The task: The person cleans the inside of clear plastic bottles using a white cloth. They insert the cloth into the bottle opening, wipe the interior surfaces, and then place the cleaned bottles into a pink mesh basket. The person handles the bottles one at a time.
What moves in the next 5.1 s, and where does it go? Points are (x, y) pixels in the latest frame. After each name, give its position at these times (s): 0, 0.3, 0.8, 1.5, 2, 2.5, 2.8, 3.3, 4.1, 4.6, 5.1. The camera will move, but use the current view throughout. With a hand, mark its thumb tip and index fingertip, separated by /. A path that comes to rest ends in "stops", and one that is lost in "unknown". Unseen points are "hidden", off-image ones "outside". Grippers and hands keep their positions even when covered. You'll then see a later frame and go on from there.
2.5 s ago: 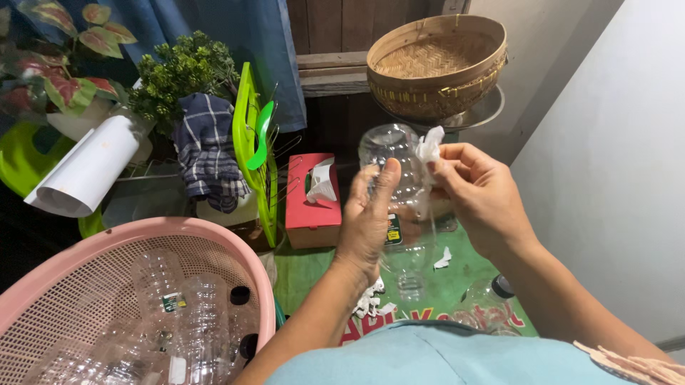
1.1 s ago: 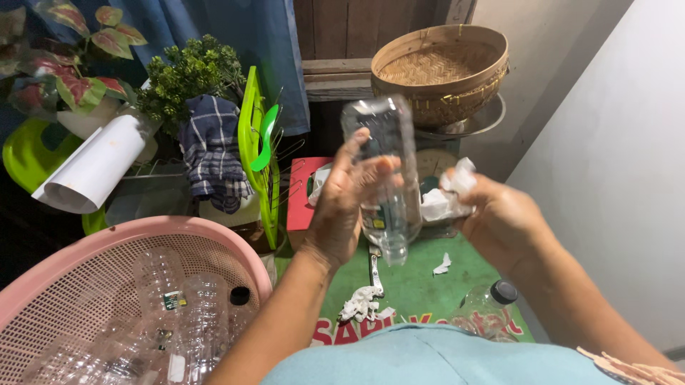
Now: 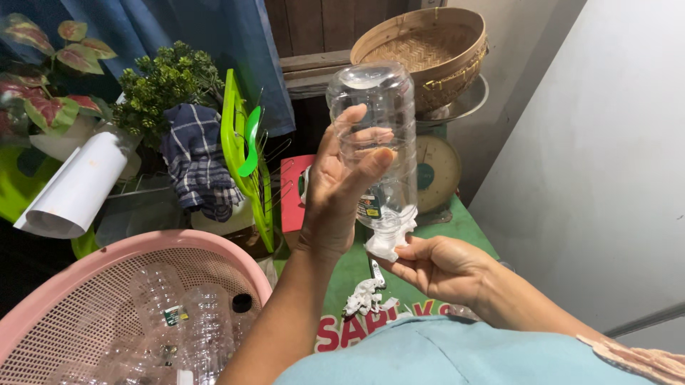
clear plastic bottle with green label: (377, 150) (375, 151) (363, 146) (363, 121) (374, 136) (364, 165) (361, 182) (360, 191) (421, 201) (408, 206) (409, 211)
crumpled white tissue cloth: (390, 235) (389, 237) (387, 230) (381, 241) (381, 241) (392, 248) (388, 245) (408, 228) (378, 248) (383, 267) (383, 270)
left hand: (384, 160)/(365, 112) (383, 163)/(364, 113) (368, 156)/(352, 108) (370, 146)/(349, 87) (384, 162)/(356, 101) (375, 178)/(351, 134) (377, 195)/(347, 153) (353, 193)/(362, 182) (379, 237)/(377, 226) (378, 261)/(377, 240) (377, 267)/(379, 244)
right hand: (398, 245)/(380, 236) (395, 246)/(379, 235) (397, 240)/(380, 230) (394, 248)/(378, 241) (394, 247)/(378, 243) (403, 251)/(386, 252) (402, 256)/(385, 251) (415, 222)/(406, 217) (413, 196)/(449, 141) (402, 214)/(439, 152) (407, 218)/(443, 155)

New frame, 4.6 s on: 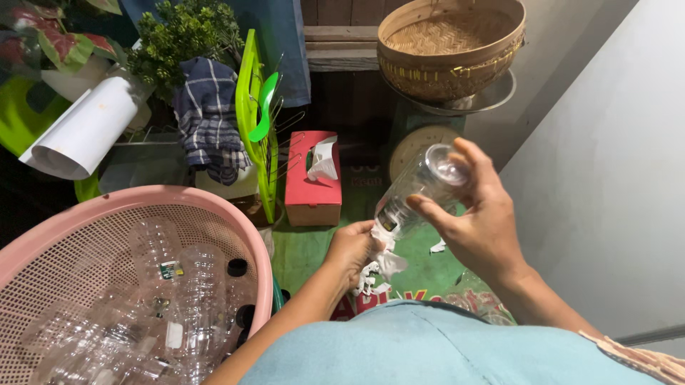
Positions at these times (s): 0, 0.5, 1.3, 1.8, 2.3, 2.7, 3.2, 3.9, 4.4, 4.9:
clear plastic bottle with green label: (424, 190) (425, 195) (434, 180) (433, 179) (430, 180) (425, 191) (424, 190) (424, 191) (424, 191) (429, 193)
right hand: (418, 197)/(464, 139) (422, 202)/(467, 142) (432, 186)/(478, 130) (431, 189)/(478, 132) (428, 191)/(474, 134) (426, 199)/(469, 140) (422, 199)/(466, 140) (421, 201)/(467, 143) (423, 201)/(466, 144) (427, 204)/(470, 146)

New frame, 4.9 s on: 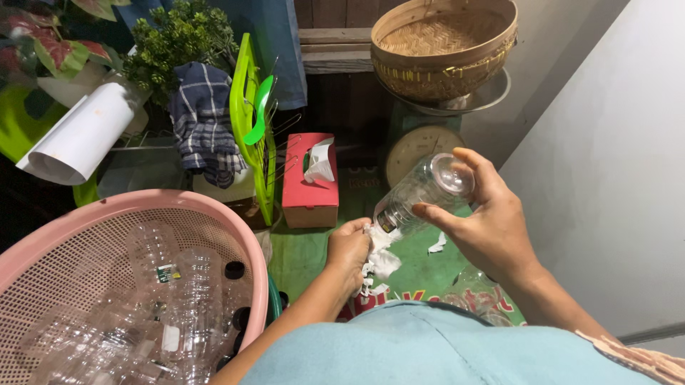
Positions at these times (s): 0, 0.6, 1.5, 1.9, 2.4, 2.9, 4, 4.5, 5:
clear plastic bottle with green label: (424, 195) (433, 185) (435, 183) (474, 181) (465, 189) (484, 175) (469, 146) (451, 168) (452, 182)
crumpled white tissue cloth: (381, 250) (384, 241) (380, 249) (384, 244) (385, 236) (396, 233) (390, 224) (387, 228) (386, 237)
left hand: (372, 235)/(373, 221) (371, 238)/(372, 222) (364, 242)/(369, 222) (374, 234)/(367, 213) (377, 223)/(376, 209) (391, 224)/(386, 201) (373, 220)/(372, 198) (372, 221)/(374, 203) (373, 232)/(373, 213)
right hand: (422, 205)/(464, 147) (428, 199)/(476, 141) (457, 177)/(481, 148) (526, 147)/(488, 179) (526, 149)/(517, 151) (481, 162)/(544, 136) (471, 170)/(543, 115) (456, 174)/(506, 114) (455, 200)/(495, 135)

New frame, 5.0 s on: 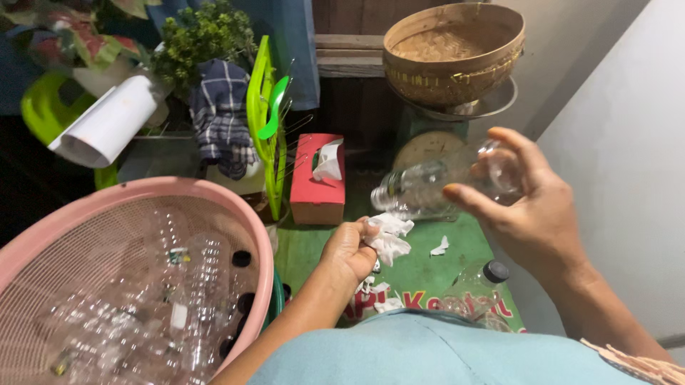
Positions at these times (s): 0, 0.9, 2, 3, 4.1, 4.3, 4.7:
clear plastic bottle with green label: (449, 180) (379, 239) (165, 298) hidden hidden hidden hidden
crumpled white tissue cloth: (389, 236) (291, 298) (112, 275) (377, 249) (502, 263) (500, 265) (513, 263)
left hand: (376, 231)/(376, 213) (253, 288)/(280, 293) (94, 278)/(93, 273) (351, 248)/(350, 248) (503, 290)/(484, 274) (504, 303)/(483, 265) (503, 277)/(499, 252)
right hand: (452, 196)/(490, 136) (393, 255)/(414, 180) (161, 318)/(158, 240) (383, 247)/(374, 237) (494, 287)/(498, 261) (494, 286)/(495, 268) (500, 279)/(504, 268)

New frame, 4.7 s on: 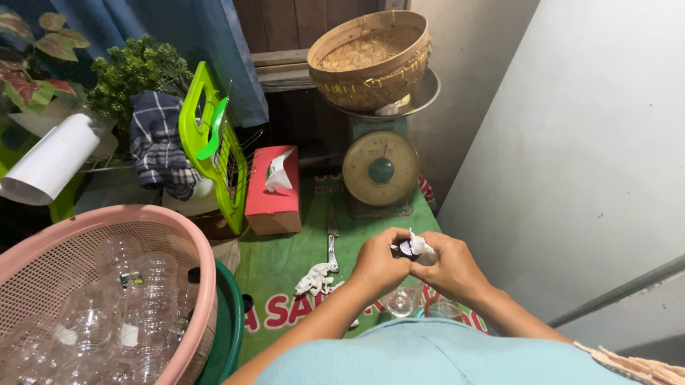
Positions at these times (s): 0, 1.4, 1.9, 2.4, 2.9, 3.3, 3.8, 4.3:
crumpled white tissue cloth: (421, 247) (411, 228) (379, 225) (342, 226) (341, 226) (352, 210) (379, 182) (368, 188)
clear plastic bottle: (402, 281) (380, 268) (347, 271) (309, 275) (309, 276) (304, 272) (313, 233) (269, 196)
black bottle cap: (406, 249) (362, 232) (312, 236) (159, 287) hidden hidden hidden hidden
left hand: (413, 262)/(411, 239) (354, 230)/(358, 221) (294, 229)/(316, 235) (179, 282)/(158, 274) (190, 289)/(165, 279) (318, 267)/(284, 215) (305, 206)/(299, 193) (303, 197)/(287, 159)
right hand: (409, 264)/(415, 253) (386, 250)/(397, 231) (354, 252)/(362, 228) (319, 255)/(327, 233) (319, 255)/(327, 232) (325, 236)/(333, 221) (383, 176)/(373, 162) (368, 177)/(365, 168)

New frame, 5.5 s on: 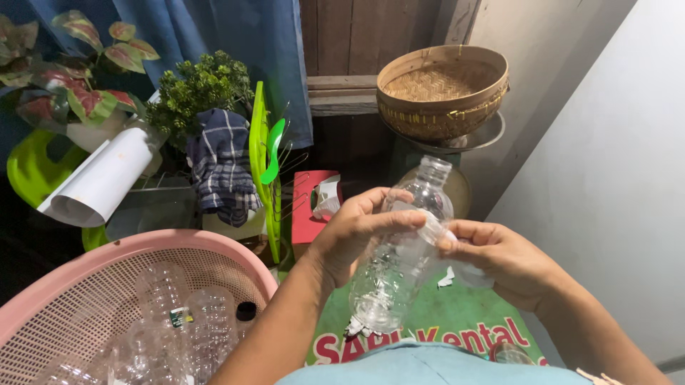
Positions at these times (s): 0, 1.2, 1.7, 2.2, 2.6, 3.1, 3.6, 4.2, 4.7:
crumpled white tissue cloth: (444, 240) (455, 230) (449, 248) (471, 224) (450, 235) (454, 250) (447, 227) (446, 218) (442, 219)
clear plastic bottle: (399, 248) (374, 233) (369, 228) (402, 183) (380, 192) (386, 192) (369, 192) (376, 200) (375, 205)
left hand: (411, 217)/(413, 200) (416, 258)/(400, 195) (403, 264)/(406, 200) (396, 173)/(329, 147) (360, 172)/(363, 177) (374, 174)/(357, 173) (353, 173)/(342, 181) (347, 176)/(361, 191) (349, 180)/(366, 196)
right hand: (441, 242)/(427, 240) (471, 223)/(452, 216) (450, 258)/(432, 232) (449, 224)/(431, 214) (429, 238)/(412, 222) (441, 243)/(420, 219) (450, 230)/(451, 222) (450, 234)/(454, 212) (457, 229)/(449, 218)

